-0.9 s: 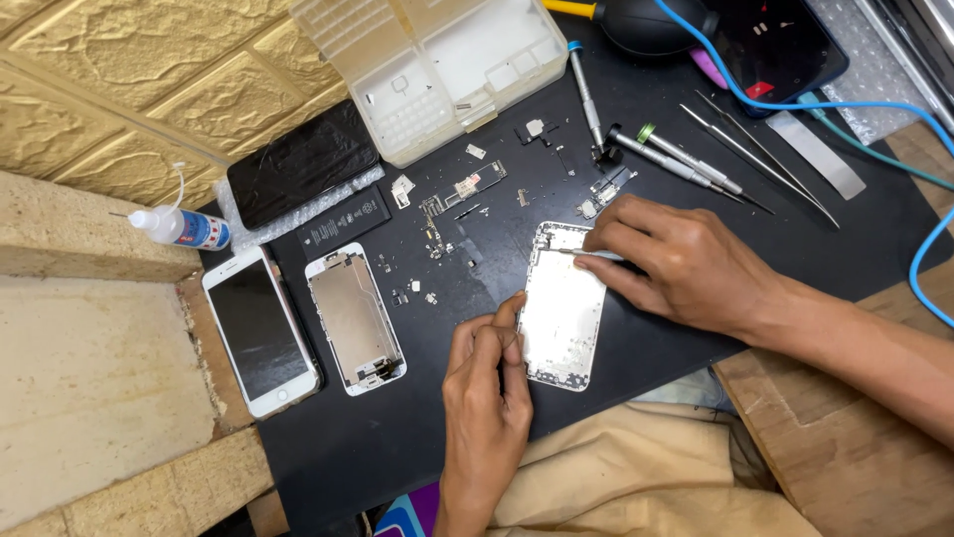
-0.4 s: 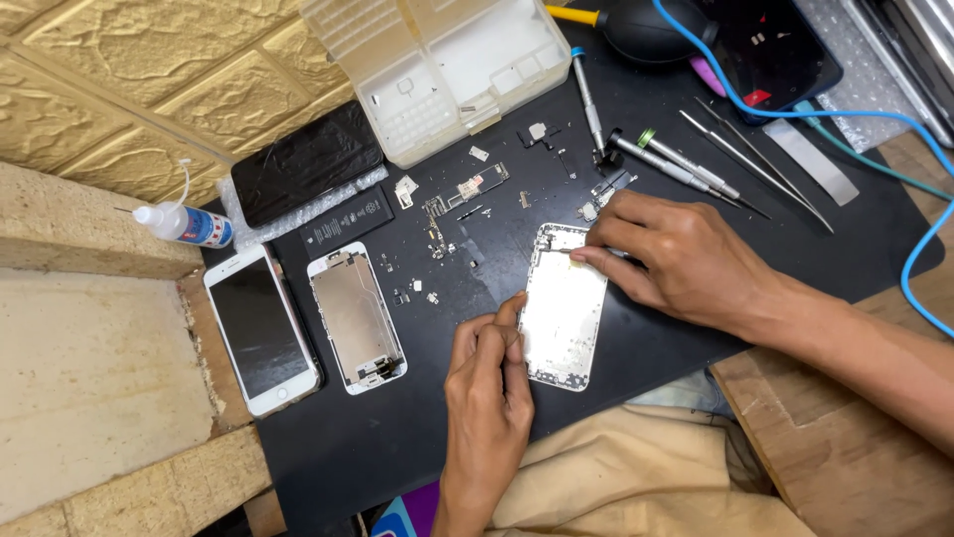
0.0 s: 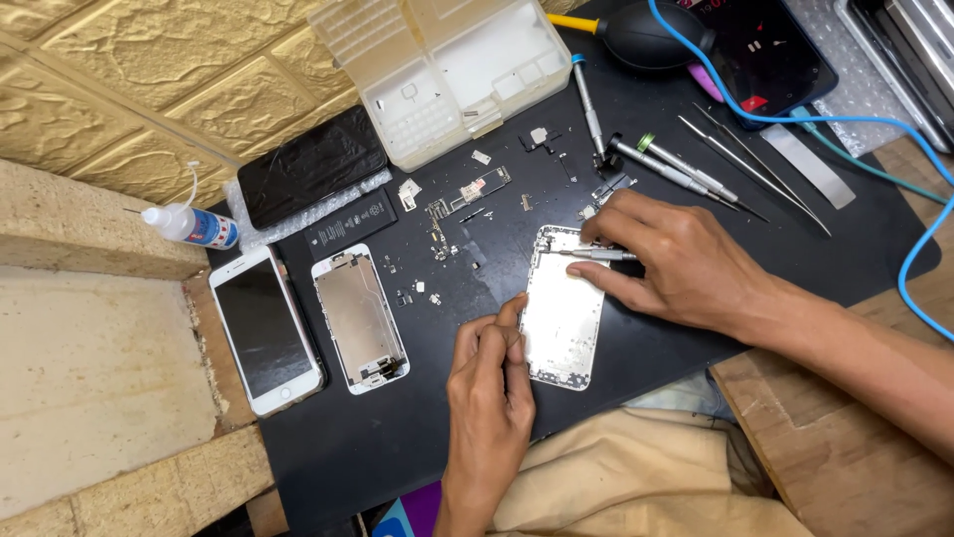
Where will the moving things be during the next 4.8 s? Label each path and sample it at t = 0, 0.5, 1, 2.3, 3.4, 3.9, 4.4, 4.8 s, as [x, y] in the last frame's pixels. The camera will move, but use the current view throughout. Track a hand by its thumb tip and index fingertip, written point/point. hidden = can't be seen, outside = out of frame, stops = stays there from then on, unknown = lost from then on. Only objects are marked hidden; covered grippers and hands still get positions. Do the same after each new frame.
silver precision knife: [605, 255] [603, 254] [600, 253] [580, 261] [578, 239] [574, 246] [570, 245] [604, 221]
left hand: [519, 341]/[514, 365] [518, 340]/[519, 357] [515, 342]/[515, 359] [512, 329]/[509, 305] [545, 292]/[496, 252] [538, 293]/[501, 252] [538, 293]/[522, 254] [513, 294]/[518, 270]
right hand: [574, 271]/[589, 243] [572, 256]/[597, 251] [567, 267]/[584, 244] [558, 272]/[558, 252] [576, 248]/[572, 232] [577, 251]/[575, 238] [574, 251]/[578, 237] [613, 219]/[610, 214]

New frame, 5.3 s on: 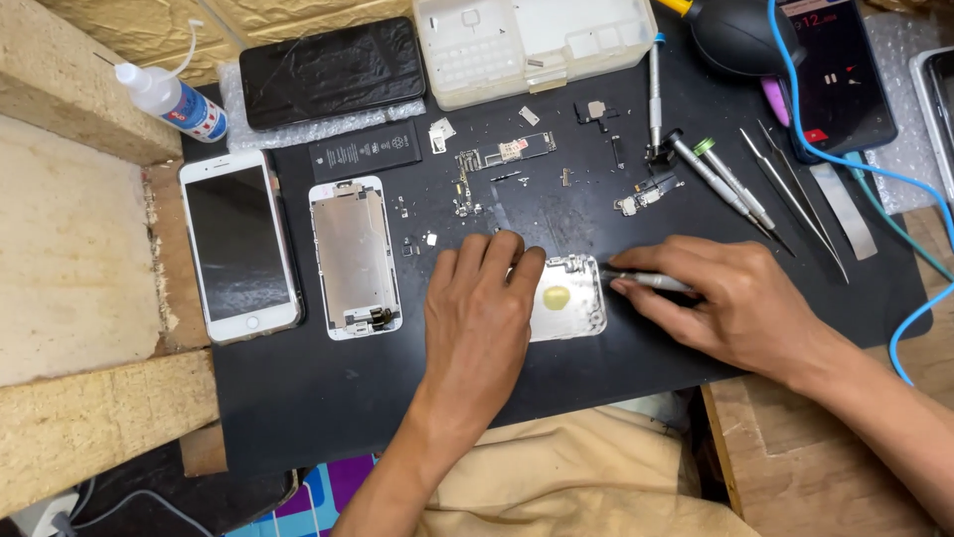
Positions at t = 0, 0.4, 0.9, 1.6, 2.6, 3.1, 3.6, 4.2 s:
silver precision knife: [653, 280] [624, 315] [608, 253] [575, 255] [599, 259] stops
left hand: [502, 276]/[530, 262] [539, 288]/[557, 268] [550, 291]/[554, 271] [550, 291]/[549, 267] [554, 301]/[534, 261] [570, 313]/[526, 254] [564, 307]/[525, 254] [565, 306]/[527, 252]
right hand: [621, 291]/[613, 264] [616, 311]/[589, 274] [586, 269]/[580, 251] [575, 281]/[599, 274] [586, 331]/[571, 257] [585, 339]/[580, 253] stops

